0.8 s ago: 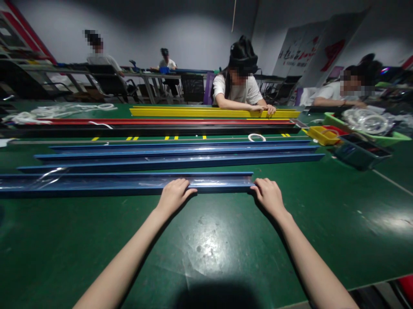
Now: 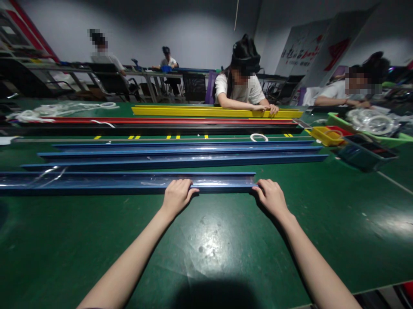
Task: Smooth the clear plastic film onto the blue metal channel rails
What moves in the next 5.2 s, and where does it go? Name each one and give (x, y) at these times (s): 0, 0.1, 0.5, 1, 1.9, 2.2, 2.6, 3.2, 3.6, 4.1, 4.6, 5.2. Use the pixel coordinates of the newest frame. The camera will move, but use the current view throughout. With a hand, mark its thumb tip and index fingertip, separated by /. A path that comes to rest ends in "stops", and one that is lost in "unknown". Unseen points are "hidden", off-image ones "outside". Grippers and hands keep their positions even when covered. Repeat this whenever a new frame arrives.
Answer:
blue metal channel rail with clear film: (126, 183) (126, 183) (126, 183) (125, 183) (118, 183) (119, 182) (134, 184) stops
right hand: (254, 187)/(257, 190) (254, 187)/(257, 189) (254, 187)/(257, 189) (253, 188)/(256, 187) (219, 176)/(222, 184) (227, 174)/(228, 182) (253, 175)/(252, 183) stops

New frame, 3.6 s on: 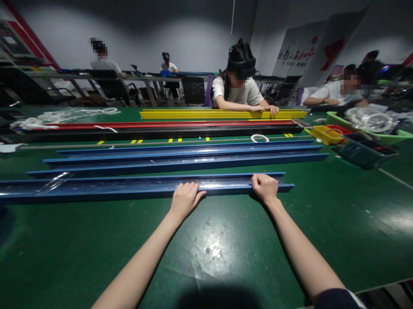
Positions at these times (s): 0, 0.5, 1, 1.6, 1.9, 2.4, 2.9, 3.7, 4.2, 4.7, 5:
blue metal channel rail with clear film: (142, 187) (142, 188) (142, 187) (143, 187) (142, 188) (143, 187) (143, 187) (137, 188) (135, 188) (142, 187) (154, 185)
left hand: (205, 192)/(197, 194) (205, 193)/(200, 188) (204, 191)/(197, 191) (205, 191)/(197, 190) (205, 191)/(197, 190) (205, 191)/(198, 190) (204, 191)/(198, 190) (204, 192)/(199, 188) (204, 192)/(199, 189) (200, 192)/(195, 186) (198, 191)/(191, 185)
right hand: (255, 175)/(254, 183) (255, 175)/(254, 182) (255, 175)/(254, 183) (255, 175)/(255, 183) (255, 175)/(255, 182) (255, 175)/(254, 183) (255, 175)/(254, 182) (253, 177)/(255, 185) (218, 179)/(221, 186) (226, 175)/(228, 183) (246, 173)/(248, 181)

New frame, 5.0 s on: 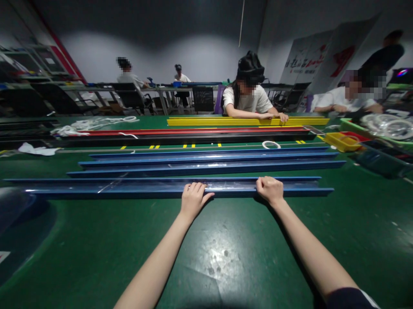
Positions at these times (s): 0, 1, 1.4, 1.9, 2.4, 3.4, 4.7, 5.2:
right hand: (260, 179)/(262, 187) (265, 179)/(266, 187) (265, 179)/(266, 187) (265, 178)/(265, 187) (265, 179)/(265, 187) (264, 178)/(264, 187) (242, 180)/(246, 188) (222, 182)/(226, 186)

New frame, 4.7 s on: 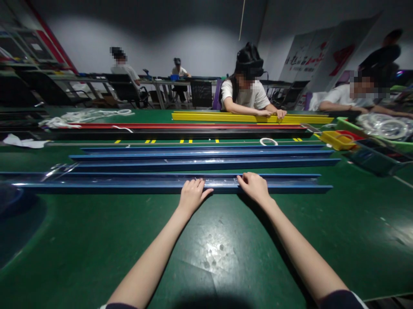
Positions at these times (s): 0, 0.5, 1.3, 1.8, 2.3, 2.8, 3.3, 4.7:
blue metal channel rail with clear film: (167, 184) (168, 183) (186, 182) (191, 182) (191, 182) (191, 182) (190, 181) (199, 182)
left hand: (212, 190)/(205, 182) (212, 190)/(204, 181) (209, 188)/(203, 183) (209, 188)/(200, 189) (209, 187)/(200, 189) (209, 187)/(203, 180) (209, 188)/(198, 181) (209, 187)/(195, 180)
right hand: (239, 176)/(243, 184) (219, 177)/(223, 182) (258, 175)/(260, 180) (261, 175)/(262, 180) (262, 175)/(262, 181) (261, 175)/(262, 182) (261, 175)/(261, 182) (223, 176)/(227, 183)

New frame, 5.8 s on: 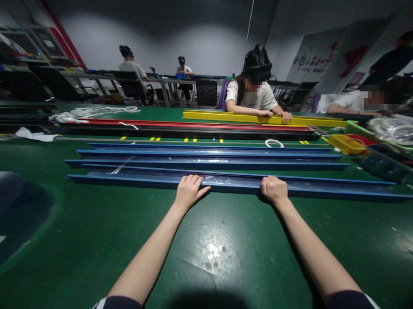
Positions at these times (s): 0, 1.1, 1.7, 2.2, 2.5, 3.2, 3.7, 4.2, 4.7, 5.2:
blue metal channel rail with clear film: (232, 183) (237, 184) (237, 183) (237, 184) (238, 183) (240, 183) (242, 184) (253, 185) (263, 185) (264, 185)
right hand: (263, 180)/(264, 185) (271, 179)/(272, 186) (271, 179)/(273, 186) (265, 179)/(268, 186) (263, 178)/(266, 185) (219, 182)/(224, 184) (219, 179)/(225, 183) (238, 179)/(240, 184) (263, 179)/(265, 186) (263, 179)/(264, 185)

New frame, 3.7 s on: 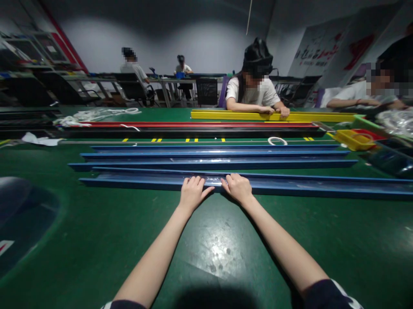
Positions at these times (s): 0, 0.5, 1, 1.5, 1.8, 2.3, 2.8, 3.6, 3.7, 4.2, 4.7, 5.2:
blue metal channel rail with clear film: (245, 184) (257, 185) (267, 185) (268, 185) (268, 185) (268, 185) (269, 185) (270, 185) (271, 185) (269, 185) (267, 186) (277, 188)
left hand: (213, 188)/(204, 185) (211, 187)/(204, 181) (213, 188)/(205, 185) (213, 188)/(203, 186) (213, 188)/(204, 187) (213, 188)/(206, 183) (212, 187)/(208, 179) (212, 187)/(208, 182) (211, 187)/(208, 181) (206, 183)/(202, 185) stops
right hand: (222, 180)/(228, 182) (241, 178)/(243, 184) (267, 178)/(268, 185) (267, 178)/(267, 184) (266, 178)/(267, 184) (266, 178)/(266, 185) (265, 178)/(266, 185) (250, 179)/(253, 185) (240, 178)/(242, 183) (221, 175)/(224, 182) (227, 175)/(229, 182) (249, 177)/(251, 185)

